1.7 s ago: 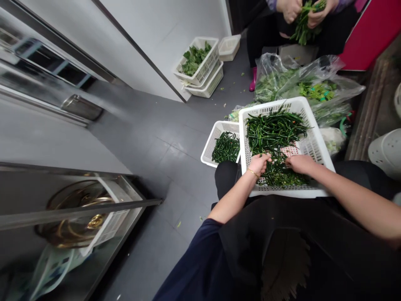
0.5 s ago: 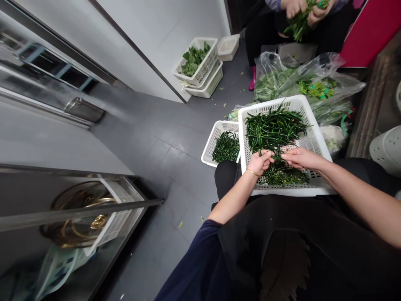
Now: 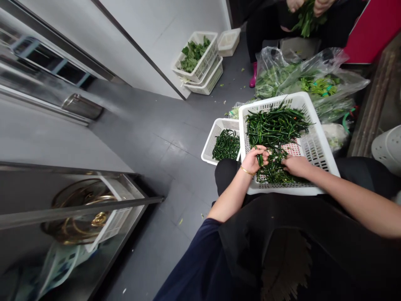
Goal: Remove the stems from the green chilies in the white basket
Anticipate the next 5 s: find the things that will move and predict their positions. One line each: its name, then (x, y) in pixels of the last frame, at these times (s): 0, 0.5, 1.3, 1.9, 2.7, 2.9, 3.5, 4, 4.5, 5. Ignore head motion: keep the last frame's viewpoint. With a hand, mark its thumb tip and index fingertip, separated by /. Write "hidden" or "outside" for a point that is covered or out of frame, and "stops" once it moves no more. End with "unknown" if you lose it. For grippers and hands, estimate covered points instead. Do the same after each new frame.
handful of green chilies: (260, 159) (268, 164) (264, 160) (255, 158) (250, 158) (252, 157) (259, 153) (262, 157) (259, 154) (248, 154)
left hand: (265, 151)/(264, 150) (285, 162)/(280, 164) (271, 164)/(267, 163) (265, 158)/(261, 159) (257, 151)/(255, 154) (263, 155)/(260, 156) (268, 146)/(264, 151) (274, 149)/(269, 153) (268, 143)/(263, 148) (247, 145)/(251, 143)
right hand: (287, 169)/(286, 166) (277, 157)/(280, 162) (272, 159)/(277, 160) (270, 172)/(271, 171) (258, 171)/(266, 169) (261, 168)/(265, 166) (267, 156)/(274, 160) (269, 168)/(280, 171) (271, 157)/(278, 162) (272, 164)/(268, 163)

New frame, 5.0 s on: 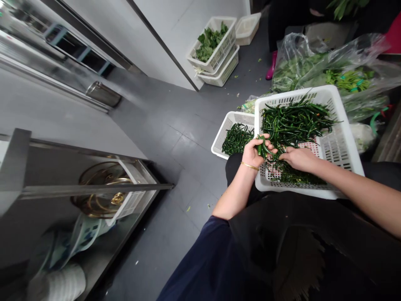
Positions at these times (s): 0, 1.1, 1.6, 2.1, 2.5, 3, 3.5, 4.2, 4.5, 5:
handful of green chilies: (264, 149) (278, 159) (277, 162) (271, 155) (269, 159) (280, 163) (282, 170) (279, 154) (278, 158) (271, 155)
left hand: (264, 140)/(268, 138) (287, 150)/(286, 150) (290, 156)/(285, 156) (278, 145)/(273, 147) (277, 149)/(275, 150) (297, 163)/(293, 161) (297, 168)/(293, 168) (292, 156)/(283, 155) (291, 160)/(284, 158) (282, 152)/(280, 149)
right hand: (287, 161)/(281, 160) (297, 159)/(290, 154) (292, 156)/(297, 162) (299, 150)/(309, 152) (291, 153)/(293, 154) (297, 157)/(299, 168) (296, 157)/(301, 159) (292, 149)/(294, 161) (287, 150)/(291, 154) (285, 136)/(290, 142)

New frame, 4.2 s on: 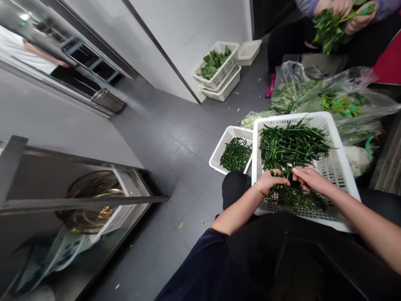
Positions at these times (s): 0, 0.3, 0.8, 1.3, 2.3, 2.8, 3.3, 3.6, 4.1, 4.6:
handful of green chilies: (277, 177) (276, 182) (269, 178) (279, 189) (278, 187) (261, 181) (277, 192) (254, 166) hidden hidden
left hand: (290, 182)/(281, 179) (289, 187)/(282, 182) (280, 177)/(278, 173) (290, 195)/(284, 189) (289, 187)/(289, 185) (272, 175)/(268, 174) (288, 192)/(290, 185) (265, 167)/(260, 160) (251, 152)/(250, 147) (296, 200)/(282, 201)
right hand: (290, 173)/(292, 184) (286, 173)/(289, 176) (283, 158)/(288, 165) (288, 181)/(291, 190) (288, 184)/(294, 186) (292, 188)/(300, 191) (294, 201)/(300, 206) (290, 188)/(297, 193) (271, 167)/(271, 167) (288, 188)/(293, 192)

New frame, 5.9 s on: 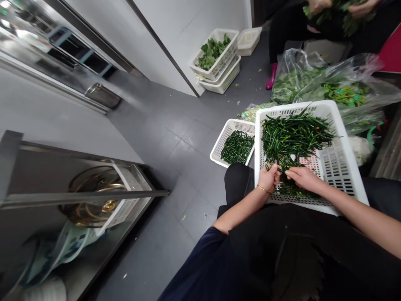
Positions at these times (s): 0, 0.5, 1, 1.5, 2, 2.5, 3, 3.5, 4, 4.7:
handful of green chilies: (271, 171) (273, 177) (279, 176) (276, 177) (280, 168) (286, 177) (276, 169) (285, 180) (277, 165) (277, 182)
left hand: (278, 163)/(279, 167) (277, 171)/(277, 169) (287, 168)/(284, 173) (279, 170)/(278, 171) (289, 167)/(291, 160) (297, 177)/(297, 179) (289, 172)/(285, 172) (296, 182)/(295, 180) (293, 167)/(286, 164) (290, 178)/(283, 181)
right hand: (286, 174)/(290, 182) (272, 157)/(279, 161) (291, 181)/(295, 190) (283, 163)/(292, 164) (298, 167)/(302, 168) (297, 175)/(301, 183) (295, 172)/(296, 178) (304, 186)/(307, 191) (292, 161)/(293, 163) (291, 195)/(298, 204)

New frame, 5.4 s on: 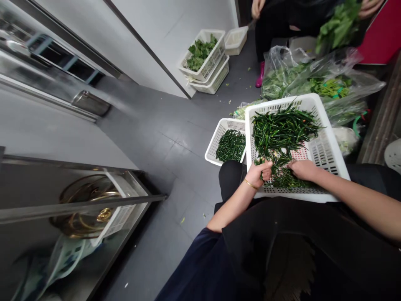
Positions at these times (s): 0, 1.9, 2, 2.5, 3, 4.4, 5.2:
handful of green chilies: (261, 170) (263, 169) (262, 170) (273, 174) (269, 172) (273, 166) (266, 169)
left hand: (274, 165)/(266, 167) (269, 161)/(269, 160) (273, 162)/(268, 162) (279, 165)/(276, 166) (277, 165)/(276, 166) (285, 170)/(280, 166) (270, 161)/(269, 160)
right hand: (294, 169)/(291, 168) (288, 154)/(293, 156) (288, 155)/(292, 157) (283, 181)/(286, 187) unknown

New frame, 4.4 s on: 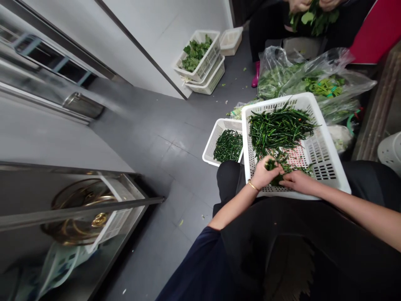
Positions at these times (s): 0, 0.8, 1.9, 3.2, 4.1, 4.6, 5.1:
handful of green chilies: (271, 166) (263, 168) (263, 169) (276, 170) hidden hidden hidden
thin green chili: hidden hidden hidden hidden hidden (278, 165) (258, 162)
left hand: (282, 169)/(277, 165) (267, 160)/(266, 160) (268, 162)/(268, 160) (287, 174)/(281, 169) (240, 138)/(238, 136) (280, 155)/(280, 161) (263, 151)/(261, 157)
right hand: (282, 181)/(290, 188) (281, 160)/(277, 160) (302, 174)/(301, 176) (286, 167)/(293, 170) (283, 156)/(288, 159) (286, 168)/(288, 173) (281, 171)/(281, 172)

